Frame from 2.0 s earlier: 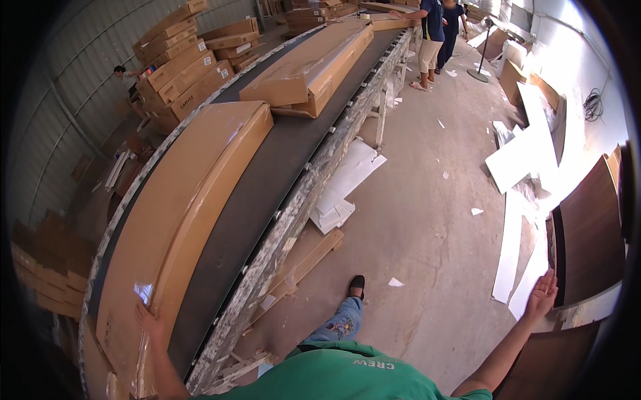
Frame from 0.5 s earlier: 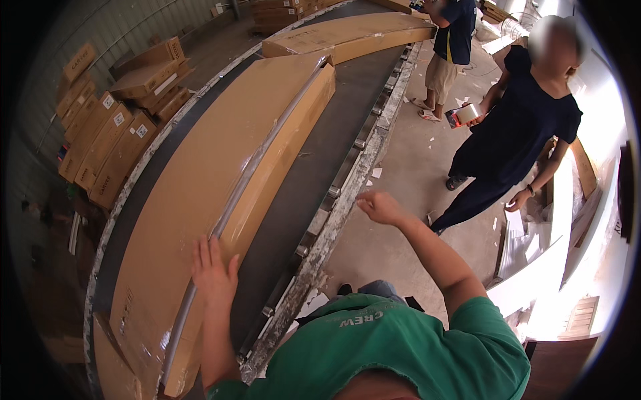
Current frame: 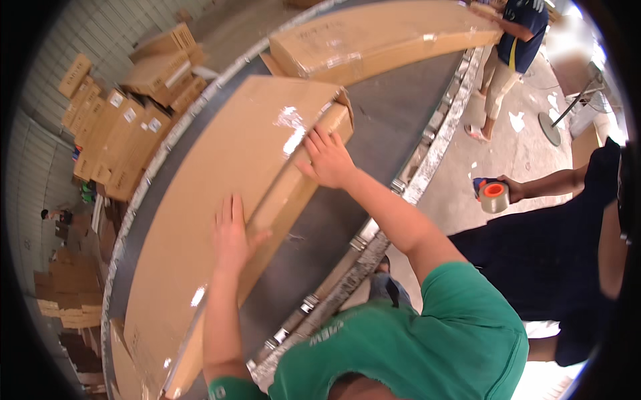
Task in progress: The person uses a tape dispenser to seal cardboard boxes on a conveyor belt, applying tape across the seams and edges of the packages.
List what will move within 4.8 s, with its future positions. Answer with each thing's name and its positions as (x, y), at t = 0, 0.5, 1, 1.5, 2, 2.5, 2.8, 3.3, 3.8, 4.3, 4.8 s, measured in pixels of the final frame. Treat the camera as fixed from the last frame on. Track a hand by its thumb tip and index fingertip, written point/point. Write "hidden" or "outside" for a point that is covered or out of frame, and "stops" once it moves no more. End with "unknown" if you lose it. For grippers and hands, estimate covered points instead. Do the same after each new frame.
long flat cardboard box: (225, 205) (244, 189) (249, 176) (236, 208) (214, 243) (266, 210) stops
left hand: (266, 228)/(236, 187) (304, 200)/(275, 163) (326, 188)/(302, 157) (264, 296)/(226, 292) (274, 270)/(244, 268) (265, 254)/(240, 253) (265, 262)/(247, 251) (283, 237)/(264, 221) (292, 236)/(271, 219) (55, 231)/(49, 205) (388, 280)/(371, 256)
right hand: (301, 160)/(308, 135) (352, 31)/(352, 15) (293, 74)/(293, 59) (236, 98)/(239, 103) (258, 80)/(265, 78) (140, 171)/(131, 172) (86, 194)/(71, 188) (91, 181)/(73, 191) (326, 189)/(300, 180) (464, 207)/(455, 202) (465, 91)/(449, 83)

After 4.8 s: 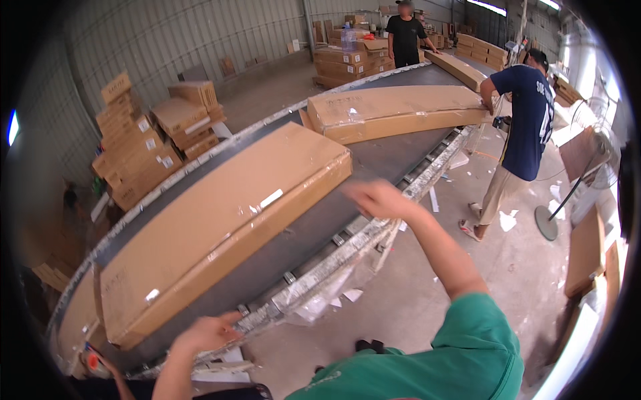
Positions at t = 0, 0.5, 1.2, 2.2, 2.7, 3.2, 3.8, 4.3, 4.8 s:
left hand: (238, 337)/(239, 318) (299, 386)/(291, 372) outside/(235, 399) outside outside outside outside (164, 381)/(164, 380) (129, 331)/(114, 315)
right hand: (347, 208)/(335, 200) (101, 267)/(93, 253) (92, 350)/(77, 341) (283, 360)/(286, 358) (372, 375)/(372, 370) (331, 385)/(334, 379) (108, 283)/(101, 263) (151, 285)/(153, 269) (104, 259)/(100, 245)

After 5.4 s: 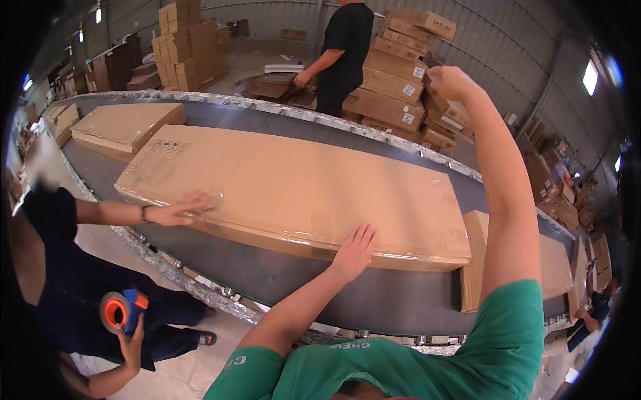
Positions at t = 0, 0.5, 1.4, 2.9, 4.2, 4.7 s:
long flat cardboard box: (301, 195) (301, 195) (301, 195) (301, 195) (177, 168) (170, 186)
left hand: (369, 260)/(375, 232) (325, 359)/(320, 343) outside (122, 164)/(123, 141) (129, 172)/(133, 161) (113, 188)/(119, 183)
right hand: (432, 86)/(430, 75) (434, 115)/(432, 105) unknown

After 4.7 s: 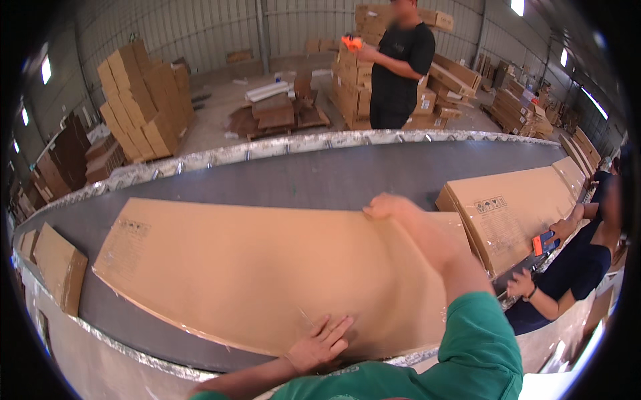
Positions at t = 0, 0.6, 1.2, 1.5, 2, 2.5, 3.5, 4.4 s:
long flat cardboard box: (280, 280) (273, 278) (310, 276) (328, 289) (372, 277) (337, 272) (330, 270) (389, 241)
blue and orange tape dispenser: hidden hidden hidden (337, 71) (337, 71) (337, 71) (418, 239) (516, 368)
left hand: (338, 354)/(343, 338) (360, 347)/(371, 326) (405, 352)/(419, 321) (431, 363)/(447, 333) (439, 356)/(456, 329) (453, 353)/(468, 332) (482, 331)/(491, 313) (494, 316)/(503, 298)
right hand: (367, 201)/(368, 198) (404, 179)/(387, 163) (484, 276)/(486, 282) (494, 293)/(493, 298) (491, 300)/(502, 280) (497, 287)/(487, 281) (421, 226)/(411, 223) (518, 375)/(515, 367)

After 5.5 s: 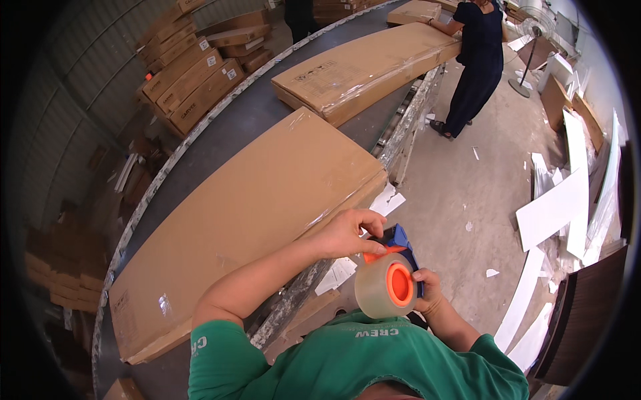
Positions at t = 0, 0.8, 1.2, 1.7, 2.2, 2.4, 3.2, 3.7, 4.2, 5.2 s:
blue and orange tape dispenser: (389, 273) (402, 307) (443, 247) (379, 127) (410, 184) (415, 172) (349, 241) (231, 230) (277, 280) (188, 315)
left hand: (383, 253)/(378, 239) (394, 218)/(390, 235) (344, 203)/(331, 182) (365, 182)/(357, 166) (386, 160)/(386, 142) (383, 154)/(381, 129) (317, 206)/(314, 195) (222, 273)/(203, 257) (244, 249)/(239, 242) (172, 301)/(168, 300)
right hand: (413, 278)/(388, 264) (421, 296)/(399, 299) (461, 238)/(439, 238) (377, 119)/(380, 106) (406, 188)/(410, 174) (399, 171)/(395, 166) (336, 238)/(344, 220) (216, 231)/(226, 213) (265, 278)/(278, 257) (179, 320)/(190, 300)

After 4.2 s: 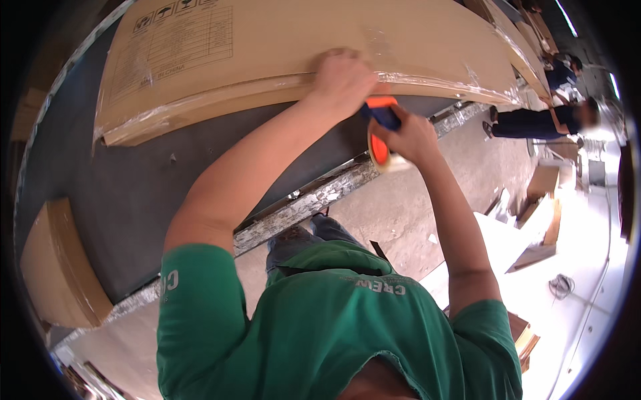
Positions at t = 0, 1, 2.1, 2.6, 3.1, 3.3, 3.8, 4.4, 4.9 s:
blue and orange tape dispenser: (385, 135) (269, 126) (366, 99) (291, 64) (239, 107) (387, 82) (526, 97) (528, 100) (481, 40)
left hand: (372, 81)/(372, 69) (194, 101)/(192, 95) (324, 81)/(339, 88) (157, 85)/(143, 87) (231, 66)/(193, 74) (250, 56)/(219, 74) (506, 85)/(505, 75) (518, 92)/(518, 88) (467, 76)/(458, 50)
right hand: (379, 127)/(395, 113) (214, 138)/(254, 107) (409, 129)/(399, 86) (332, 78)/(304, 51) (346, 110)/(334, 106) (459, 103)/(448, 97) (532, 107)/(531, 93) (533, 101)/(532, 90) (509, 44)/(498, 37)

